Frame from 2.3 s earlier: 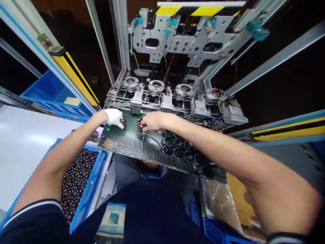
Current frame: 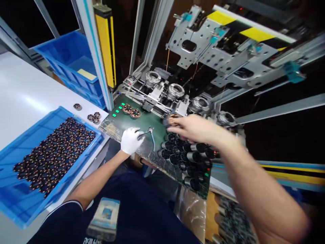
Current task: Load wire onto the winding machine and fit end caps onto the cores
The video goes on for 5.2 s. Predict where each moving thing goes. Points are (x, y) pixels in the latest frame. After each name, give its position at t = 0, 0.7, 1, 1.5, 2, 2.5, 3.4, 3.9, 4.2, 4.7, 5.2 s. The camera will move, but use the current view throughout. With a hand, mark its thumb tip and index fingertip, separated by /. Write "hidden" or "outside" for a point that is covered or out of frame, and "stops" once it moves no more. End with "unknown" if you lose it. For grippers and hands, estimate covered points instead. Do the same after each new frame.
large copper-wound stator: (172, 122) (136, 160) hidden hidden hidden hidden hidden hidden hidden hidden hidden
small steel core with black end caps: hidden hidden (165, 154) (163, 154) (160, 133) (158, 82) (156, 82) (197, 127) (239, 167) (218, 164) (198, 152)
small steel core with black end caps: hidden hidden (175, 160) (179, 168) (195, 156) (190, 102) (190, 102) (218, 138) (257, 177) (239, 177) (222, 163)
left hand: (142, 136)/(142, 134) (141, 138)/(142, 134) (142, 137)/(141, 131) (160, 158)/(163, 152) (157, 140)/(157, 122) (159, 93)/(155, 78) (160, 92)/(155, 80) (199, 141)/(187, 107) (227, 179)/(218, 146) (202, 172)/(215, 150) (190, 160)/(195, 136)
right hand: (170, 129)/(169, 130) (129, 146)/(126, 140) (167, 185)/(164, 176) (174, 169)/(174, 164) (186, 159)/(192, 155) (179, 104)/(190, 97) (180, 105)/(190, 98) (213, 148)/(215, 120) (243, 188)/(246, 163) (215, 185)/(236, 158) (207, 171)/(219, 148)

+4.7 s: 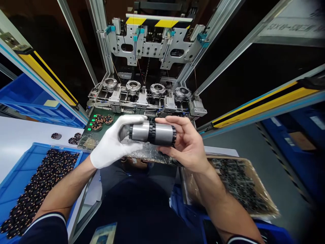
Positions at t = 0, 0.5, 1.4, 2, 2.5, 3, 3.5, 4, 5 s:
small steel core with black end caps: (141, 131) (138, 129) (110, 76) (111, 77) (111, 75) (112, 83) (110, 81) stops
small steel core with black end caps: (164, 134) (155, 130) (135, 81) (134, 81) (131, 86) (132, 84) (135, 85) stops
steel core with black end caps: hidden hidden hidden hidden hidden hidden (147, 136) (141, 135) (142, 92)
large steel core with black end caps: hidden hidden hidden hidden hidden hidden (157, 132) (158, 137) (176, 99)
left hand: (145, 144)/(144, 122) (140, 138)/(138, 118) (116, 87)/(109, 73) (110, 86)/(111, 77) (108, 85)/(114, 74) (114, 95)/(114, 75) (133, 126)/(134, 115) (144, 138)/(142, 133) (149, 100)/(143, 89)
right hand: (158, 149)/(166, 121) (151, 142)/(157, 119) (133, 88)/(133, 78) (135, 87)/(134, 78) (128, 98)/(129, 82) (130, 94)/(129, 83) (150, 126)/(151, 124) (156, 140)/(155, 139) (168, 103)/(177, 96)

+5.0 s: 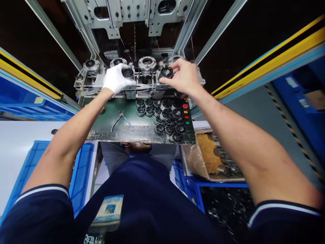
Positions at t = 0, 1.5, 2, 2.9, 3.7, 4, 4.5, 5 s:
steel core with black end caps: (127, 72) (132, 94) (133, 109) (134, 104) (149, 55) (150, 55) (152, 54) (151, 51)
large steel core with black end caps: (167, 73) (162, 92) (163, 108) (160, 103) (183, 55) (182, 56) (180, 58) (179, 60)
left hand: (137, 80)/(129, 69) (140, 111)/(134, 82) (143, 132)/(138, 99) (142, 119)/(141, 96) (146, 68)/(149, 49) (146, 71)/(149, 49) (149, 70)/(149, 48) (144, 66)/(149, 49)
right hand: (158, 79)/(167, 69) (158, 97)/(162, 76) (156, 126)/(164, 104) (156, 111)/(156, 92) (173, 65)/(182, 50) (176, 65)/(181, 49) unknown

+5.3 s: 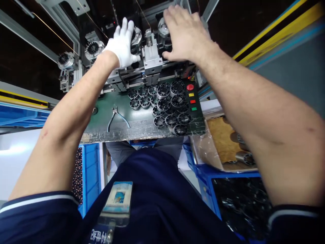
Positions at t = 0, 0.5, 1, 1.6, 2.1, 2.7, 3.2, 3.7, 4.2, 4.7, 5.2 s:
large steel core with black end caps: (169, 26) (165, 31) (167, 28) (169, 24) stops
left hand: (133, 65)/(129, 23) (54, 73)/(40, 50) (75, 71)/(73, 51) (119, 105)/(121, 97) (130, 101)/(125, 92) (133, 104)/(129, 94) (142, 94)/(141, 88) (143, 93)/(143, 94) (143, 94)/(144, 93) (144, 94)/(144, 95) (147, 109)/(144, 94)
right hand: (163, 57)/(164, 12) (163, 47)/(162, 21) (149, 43)/(146, 21) (213, 79)/(206, 65) (190, 87)/(179, 80) (187, 89)/(180, 80) (188, 87)/(182, 82) (183, 89)/(180, 83) (183, 89)/(182, 82) (183, 90)/(180, 82) (192, 89)/(186, 82)

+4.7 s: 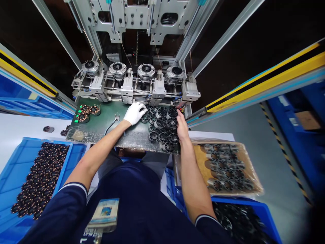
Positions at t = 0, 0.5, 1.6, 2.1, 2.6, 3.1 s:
blue-handled wire cutters: (115, 121) (115, 121) (115, 121) (117, 122) (90, 129) (88, 131)
left hand: (146, 110)/(146, 111) (146, 122)/(146, 110) (103, 70)/(106, 56) (111, 128)/(109, 123) (81, 137)/(80, 133) (138, 122)/(134, 111)
right hand: (177, 115)/(175, 109) (184, 116)/(179, 110) (151, 74)/(155, 57) (185, 122)/(186, 115) (184, 139)/(186, 134) (186, 137)/(185, 132)

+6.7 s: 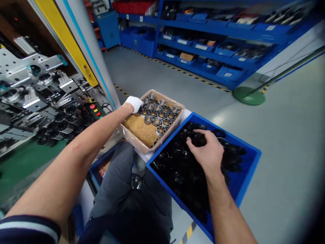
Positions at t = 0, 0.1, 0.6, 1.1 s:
pair of bare steel cores: (142, 106) (142, 107) (141, 120) (129, 168)
handful of black plastic end caps: (199, 140) (197, 139) (194, 143) (142, 164)
left hand: (138, 110)/(141, 109) (139, 110)/(141, 110) (139, 125)/(149, 115) (121, 152)/(135, 150)
right hand: (189, 138)/(193, 132) (185, 137)/(192, 132) (179, 140)/(188, 133) (133, 170)/(136, 155)

